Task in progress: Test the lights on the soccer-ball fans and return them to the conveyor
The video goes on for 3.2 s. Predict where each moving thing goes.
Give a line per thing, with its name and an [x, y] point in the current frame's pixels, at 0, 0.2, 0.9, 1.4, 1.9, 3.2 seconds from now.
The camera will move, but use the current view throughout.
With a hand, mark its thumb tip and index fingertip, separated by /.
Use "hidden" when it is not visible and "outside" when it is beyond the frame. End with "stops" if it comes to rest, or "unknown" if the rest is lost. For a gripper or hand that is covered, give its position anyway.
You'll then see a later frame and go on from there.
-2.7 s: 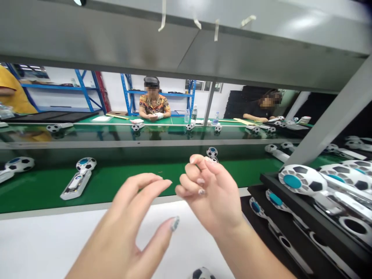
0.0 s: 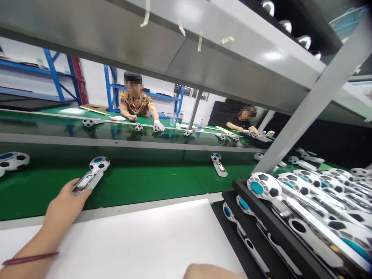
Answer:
soccer-ball handheld fan: [92, 176] [113, 171] [152, 186] [144, 205] [149, 206] [153, 206]
left hand: [91, 187]/[83, 181] [105, 185]/[103, 179] [145, 207]/[143, 189] [151, 213]/[150, 194] [152, 212]/[153, 193] [154, 218]/[150, 188]

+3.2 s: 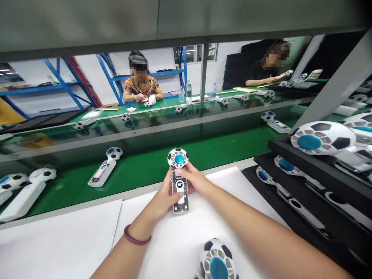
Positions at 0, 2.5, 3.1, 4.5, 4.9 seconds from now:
soccer-ball handheld fan: [179, 181] [217, 130] stops
soccer-ball handheld fan: [105, 167] [171, 171] [176, 163] [175, 179] [176, 179]
soccer-ball handheld fan: [28, 194] [28, 194] [88, 174] [144, 188] [144, 187]
left hand: [184, 190]/[174, 166] [143, 171]/[144, 159] [95, 159]/[117, 159] [162, 192]/[154, 175] [162, 190]/[155, 175]
right hand: [176, 169]/[175, 162] [172, 148]/[173, 153] [177, 144]/[178, 144] [172, 190]/[172, 176] [174, 190]/[172, 174]

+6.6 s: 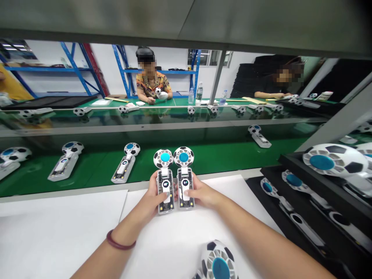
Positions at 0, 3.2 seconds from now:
soccer-ball handheld fan: [185, 177] [341, 146]
soccer-ball handheld fan: [165, 181] [178, 159]
left hand: [174, 191]/[164, 172] [186, 159]/[177, 147]
right hand: [184, 194]/[181, 173] [358, 107]/[362, 70]

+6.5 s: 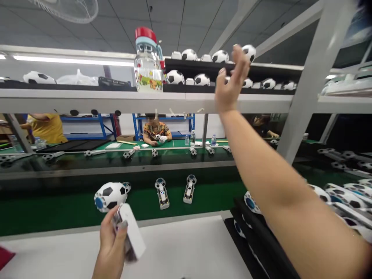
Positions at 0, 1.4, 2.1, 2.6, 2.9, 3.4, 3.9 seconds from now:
soccer-ball handheld fan: [162, 193] [177, 218] [168, 220] stops
soccer-ball handheld fan: [121, 219] [153, 221] [150, 223] stops
left hand: [124, 219]/[113, 209] [157, 224]/[154, 216] [155, 229]/[152, 221] [153, 229]/[152, 223] [152, 231]/[152, 223] [151, 233]/[152, 222] [153, 237]/[152, 224]
right hand: [221, 76]/[226, 56] [172, 220]/[175, 210] [165, 233]/[168, 216] [166, 232]/[169, 215] [167, 233]/[170, 216] [167, 233]/[170, 216] [166, 236]/[170, 217]

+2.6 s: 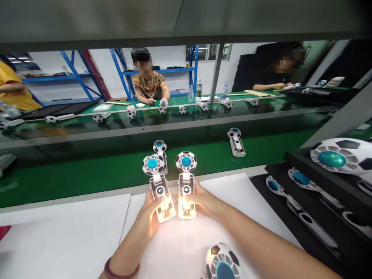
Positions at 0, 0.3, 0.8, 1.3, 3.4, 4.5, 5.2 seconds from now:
soccer-ball handheld fan: [187, 184] [186, 184] [186, 184] [185, 184] [247, 121] [308, 114] [308, 114]
soccer-ball handheld fan: [160, 188] [159, 188] [159, 189] [160, 190] [131, 140] hidden hidden
soccer-ball handheld fan: [160, 153] [160, 153] [160, 153] [160, 153] [160, 153] [169, 156] [172, 176]
left hand: [166, 195]/[163, 187] [165, 197]/[163, 187] [165, 199]/[162, 186] [167, 203]/[163, 188] [147, 137]/[130, 125] [161, 149]/[152, 124] [151, 151]/[143, 122]
right hand: [183, 197]/[183, 176] [185, 198]/[183, 177] [186, 199]/[184, 177] [185, 202]/[184, 178] [238, 121]/[256, 98] [175, 185]/[175, 160] [171, 195]/[170, 155]

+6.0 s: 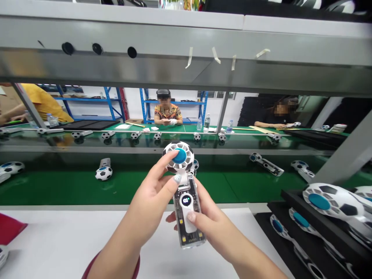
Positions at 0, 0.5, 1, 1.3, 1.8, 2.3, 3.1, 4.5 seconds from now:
soccer-ball handheld fan: [185, 195] [186, 196] [186, 196] [188, 196] [226, 188] [265, 180] [229, 192] [192, 183]
left hand: [179, 172]/[173, 152] [179, 172]/[171, 152] [182, 175]/[172, 150] [186, 175]/[167, 146] [181, 181]/[183, 160] [210, 193]/[211, 176] [229, 195]/[209, 172] [184, 165]/[183, 167]
right hand: [186, 209]/[184, 175] [185, 214]/[184, 174] [184, 214]/[184, 176] [194, 198]/[183, 175] unknown

